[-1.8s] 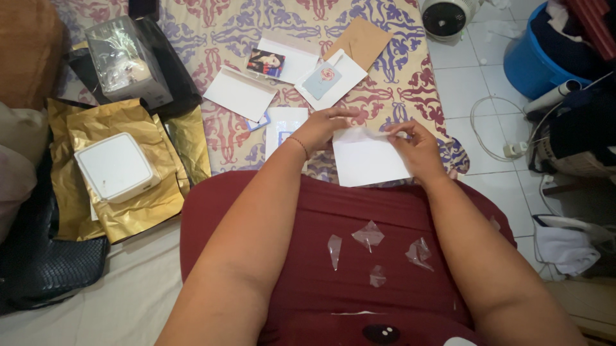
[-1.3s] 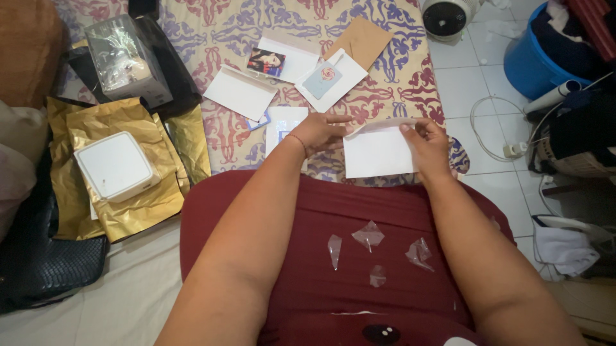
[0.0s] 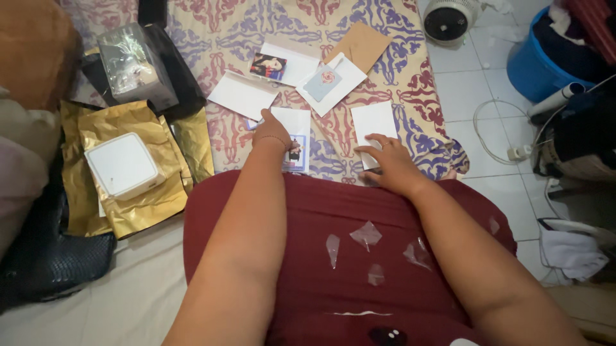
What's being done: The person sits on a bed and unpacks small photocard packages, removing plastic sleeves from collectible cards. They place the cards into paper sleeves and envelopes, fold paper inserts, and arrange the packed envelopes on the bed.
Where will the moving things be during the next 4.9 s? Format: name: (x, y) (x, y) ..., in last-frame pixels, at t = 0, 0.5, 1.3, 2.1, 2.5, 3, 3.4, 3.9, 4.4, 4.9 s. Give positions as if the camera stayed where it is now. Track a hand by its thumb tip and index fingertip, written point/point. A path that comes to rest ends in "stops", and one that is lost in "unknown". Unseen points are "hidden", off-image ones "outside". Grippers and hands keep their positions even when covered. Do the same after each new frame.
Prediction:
white paper envelope: (375, 131) (377, 163) stops
white envelope with gold stamp: (292, 132) (361, 119) (366, 122) stops
blue-bordered photocard: (294, 152) (363, 139) (375, 139) (375, 138) (375, 138) (375, 138) (376, 140) (391, 117) (381, 125) (376, 130)
clear plastic card sleeve: hidden hidden hidden (365, 145) (379, 144) (374, 136) (372, 133) (365, 146) stops
left hand: (296, 144)/(266, 116) (361, 134)/(355, 115) (357, 120)/(341, 127) (364, 118)/(358, 135) (357, 116)/(351, 94) (365, 129)/(374, 125) (360, 130)/(373, 122) (365, 150)/(369, 121) (364, 151)/(369, 125) (361, 141)/(368, 125)
right hand: (363, 177)/(357, 151) (368, 148)/(373, 134) (384, 140)/(394, 128) (366, 155)/(369, 131) (387, 139)/(386, 126) (391, 134)/(394, 130) (377, 152)/(388, 131) (397, 133)/(399, 128) (387, 139)/(392, 126) (390, 137)/(391, 128)

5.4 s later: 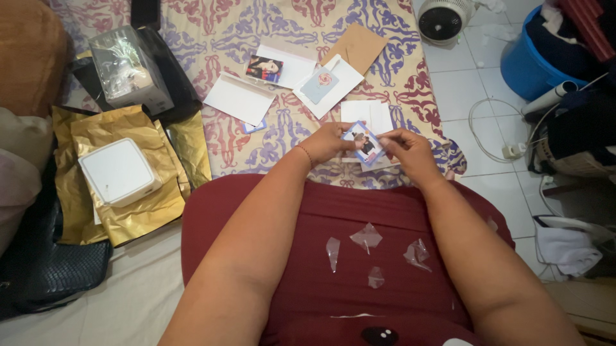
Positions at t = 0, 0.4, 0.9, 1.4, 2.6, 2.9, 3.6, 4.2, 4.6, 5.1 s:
white envelope with gold stamp: (366, 121) (366, 121) (366, 121) (366, 121) (364, 117) (373, 121) (379, 127) (369, 129) (370, 121) (377, 130)
blue-bordered photocard: (365, 144) (360, 152) (348, 157) (362, 125) (358, 160) (394, 129) (407, 119) hidden hidden hidden
clear plastic card sleeve: (358, 151) (357, 161) (348, 157) (362, 126) (358, 160) (394, 128) (407, 119) hidden hidden hidden
left hand: (360, 146)/(366, 133) (359, 134)/(368, 124) (364, 128)/(374, 127) (370, 133)/(370, 113) (353, 142)/(353, 127) (353, 144)/(358, 129) (358, 151)/(367, 129) (361, 138)/(359, 114) (360, 130)/(355, 108) (357, 127)/(350, 112)
right hand: (384, 140)/(378, 138) (374, 156)/(371, 142) (380, 144)/(377, 141) (385, 140)/(383, 137) (369, 158)/(367, 157) (402, 130)/(401, 126) (411, 126)/(415, 120) (392, 132)/(382, 139) (404, 129)/(399, 120) (388, 138)/(392, 130)

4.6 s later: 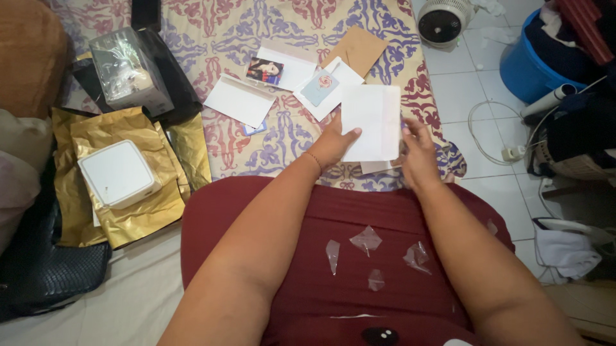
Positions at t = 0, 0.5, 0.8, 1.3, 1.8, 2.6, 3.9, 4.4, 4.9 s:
white envelope with gold stamp: (371, 123) (378, 133) (374, 140) (373, 139) (376, 117) stops
white envelope with gold stamp: (327, 87) (327, 87) (327, 87) (332, 83) (373, 153) stops
portrait photocard with gray-blue back: (320, 87) (320, 87) (320, 87) (323, 73) (365, 140) (378, 127) (368, 144) (361, 146) (371, 153)
left hand: (360, 132)/(355, 110) (357, 129)/(350, 114) (322, 106)/(321, 98) (308, 88)/(318, 82) (352, 138)/(348, 134) (351, 129)/(344, 114) (360, 140)/(357, 131) (343, 133)/(351, 121) (359, 142)/(362, 142)
right hand: (404, 131)/(399, 122) (388, 140)/(392, 132) (381, 145)/(398, 126) (380, 145)/(393, 130) (419, 122)/(405, 120) (383, 139)/(388, 134) (398, 131)/(390, 133) (400, 130)/(392, 133) (378, 146)/(371, 133)

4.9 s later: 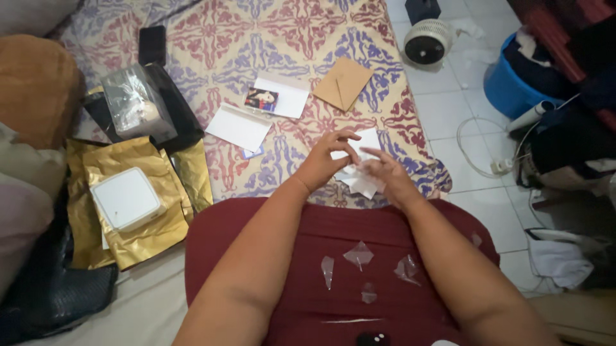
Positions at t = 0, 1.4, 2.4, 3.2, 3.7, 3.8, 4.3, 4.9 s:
portrait photocard with gray-blue back: (364, 171) (380, 145) (358, 161) (344, 187) (349, 178) (350, 176) (356, 166) (360, 170)
left hand: (352, 162)/(354, 161) (352, 172)/(351, 173) (351, 164)/(346, 174) (349, 167)/(348, 172) (354, 154)/(345, 134) (357, 153)/(339, 130) (351, 160)/(362, 138) (336, 168)/(326, 152)
right hand: (370, 165)/(363, 152) (382, 155)/(387, 149) (371, 166)/(369, 158) (359, 186)/(354, 179) (375, 161)/(376, 156) (373, 163)/(375, 159) (368, 166)/(373, 152) (371, 169)/(373, 166)

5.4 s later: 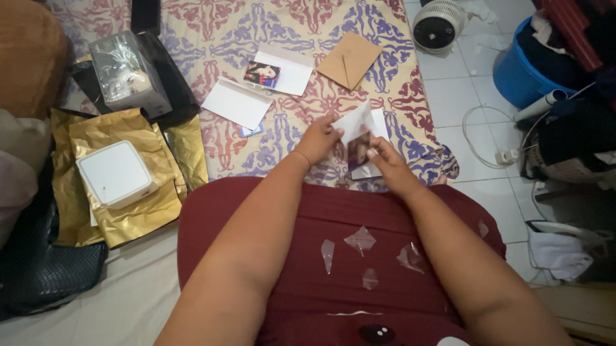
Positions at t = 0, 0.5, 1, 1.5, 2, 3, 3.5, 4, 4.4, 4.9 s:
white envelope with gold stamp: (355, 125) (391, 123) (366, 137) (365, 133) (366, 132) (367, 135) (370, 134) (372, 139) (379, 133) (380, 121)
portrait photocard with gray-blue back: (359, 152) (437, 114) (387, 122) (415, 120) (399, 123) hidden hidden hidden hidden hidden
left hand: (344, 132)/(344, 121) (356, 145)/(373, 145) (365, 149)/(357, 120) (351, 147)/(366, 134) (357, 146)/(371, 125) (366, 151)/(377, 116) (368, 153)/(379, 113) (368, 158)/(383, 116) (366, 150)/(378, 108) (357, 135)/(363, 106)
right hand: (369, 150)/(364, 146) (432, 123)/(415, 112) (392, 137)/(388, 131) (412, 133)/(406, 126) (396, 137)/(395, 135) (395, 137)/(387, 129) (395, 135)/(389, 126) (381, 145)/(371, 146) (395, 139)/(383, 132) (390, 136)/(394, 125)

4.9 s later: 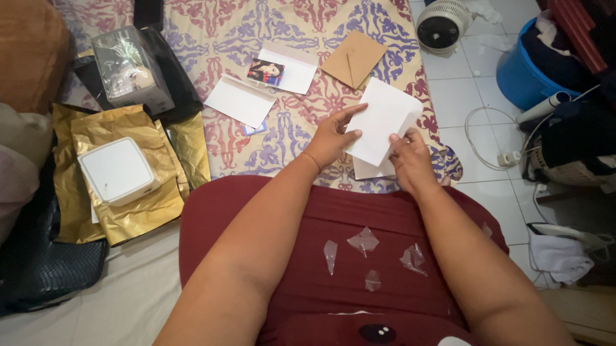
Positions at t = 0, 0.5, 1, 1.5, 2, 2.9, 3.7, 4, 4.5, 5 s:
white envelope with gold stamp: (372, 169) (372, 169) (372, 169) (372, 169) (371, 143) (362, 147) (373, 133) (367, 136) (365, 123) (375, 112)
white envelope with gold stamp: (383, 121) (369, 149) (353, 163) (355, 156) (328, 159) (320, 150) (336, 140) (340, 123) (341, 114) (358, 129)
left hand: (361, 134)/(367, 106) (376, 136)/(352, 100) (363, 126)/(357, 124) (350, 124)/(347, 125) (330, 111)/(331, 99) (323, 122)/(329, 139) (333, 124)/(321, 111) (340, 112)/(347, 117) (356, 116)/(357, 122) (355, 113)/(322, 88)
right hand: (393, 136)/(398, 125) (380, 147)/(378, 143) (361, 165)/(366, 170) (381, 145)/(378, 146) (380, 154)/(393, 146) (377, 147)/(381, 135) (395, 139)/(391, 135) (378, 146)/(380, 141) (383, 140)/(391, 122) (385, 142)/(384, 132)

